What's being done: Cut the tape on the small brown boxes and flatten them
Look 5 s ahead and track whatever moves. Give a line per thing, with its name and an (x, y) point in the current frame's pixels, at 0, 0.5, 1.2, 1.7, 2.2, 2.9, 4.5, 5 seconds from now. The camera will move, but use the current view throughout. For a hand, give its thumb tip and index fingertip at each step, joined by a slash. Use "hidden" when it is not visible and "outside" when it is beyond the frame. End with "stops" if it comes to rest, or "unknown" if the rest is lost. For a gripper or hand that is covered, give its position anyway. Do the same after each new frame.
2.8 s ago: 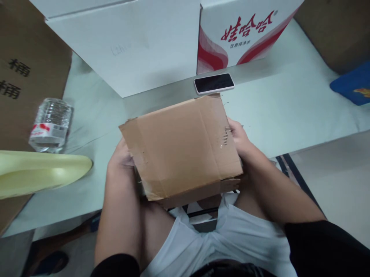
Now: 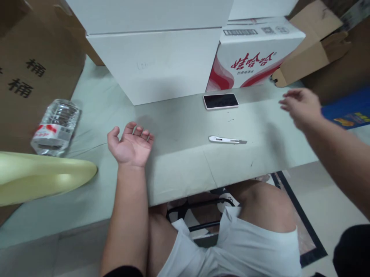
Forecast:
small brown cardboard box: (87, 40) (87, 40) (87, 40) (71, 31) (87, 53) (118, 96) (193, 166) (196, 165)
white utility knife: (227, 140) (224, 141) (138, 127) (123, 132) stops
left hand: (115, 127)/(130, 126) (102, 134)/(116, 134) (88, 142)/(93, 143) (100, 141)/(109, 139) (93, 141)/(107, 143) (92, 178)/(111, 186) (166, 152)/(152, 142) (165, 146)/(149, 129)
right hand: (283, 100)/(281, 95) (229, 144)/(227, 137) (148, 132)/(150, 133) (69, 48)/(79, 46) unknown

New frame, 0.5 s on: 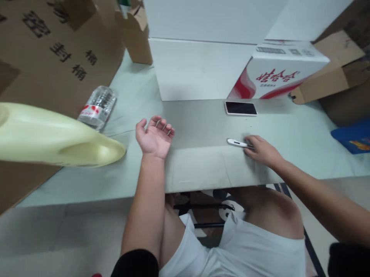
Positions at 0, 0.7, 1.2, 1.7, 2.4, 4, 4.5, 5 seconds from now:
small brown cardboard box: (136, 35) (136, 35) (126, 30) (139, 49) (166, 87) (226, 154) (231, 152) (232, 141)
white utility knife: (240, 144) (163, 118) (151, 121) stops
left hand: (143, 117)/(156, 118) (131, 122)/(139, 122) (136, 123)/(146, 123) (132, 123)/(144, 126) (144, 148)/(158, 158) (206, 138)/(189, 129) (209, 131)/(195, 116) (210, 134)/(197, 117)
right hand: (245, 147)/(243, 141) (174, 123)/(175, 125) (122, 43)/(128, 43) unknown

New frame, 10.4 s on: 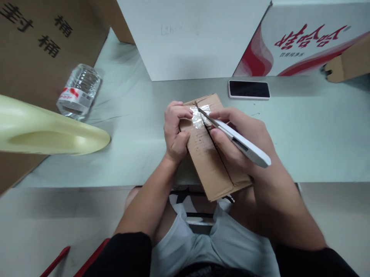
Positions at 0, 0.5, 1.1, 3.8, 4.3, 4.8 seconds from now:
small brown cardboard box: (213, 150) (213, 150) (213, 150) (157, 97) (194, 124) (207, 103)
white utility knife: (236, 138) (235, 139) (244, 146) hidden hidden hidden
right hand: (208, 132)/(206, 122) (209, 132)/(205, 124) (218, 137)/(214, 132) (223, 122)/(213, 119) (233, 137)/(212, 112) (212, 135)/(214, 113)

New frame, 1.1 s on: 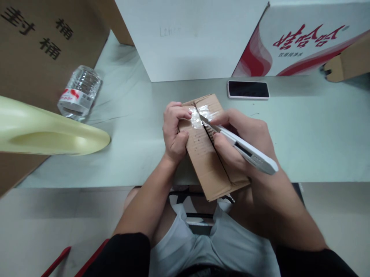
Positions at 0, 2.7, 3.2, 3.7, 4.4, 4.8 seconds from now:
small brown cardboard box: (212, 150) (158, 97) (190, 125) (207, 104) (201, 97) (204, 98)
white utility knife: (242, 146) hidden hidden hidden hidden (231, 133)
right hand: (216, 137)/(212, 132) (222, 122)/(212, 119) (230, 137)/(211, 112) (211, 135)/(213, 113) (215, 120)/(227, 107) (253, 98)/(240, 109)

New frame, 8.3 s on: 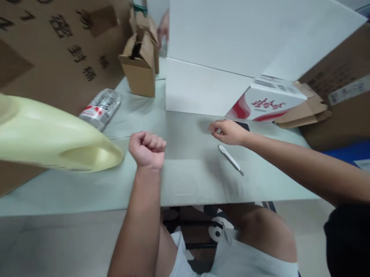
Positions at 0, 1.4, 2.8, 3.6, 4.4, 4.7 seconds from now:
small brown cardboard box: (140, 65) (182, 149) (186, 149) (176, 147) (200, 151) (189, 170)
left hand: (144, 131)/(142, 148) (180, 128)/(176, 121) (191, 131)/(194, 124) unknown
right hand: (214, 134)/(208, 132) (240, 177)/(235, 181) (229, 177)/(228, 169) (237, 174)/(230, 148) (240, 164)/(233, 153) (232, 179)/(224, 170)

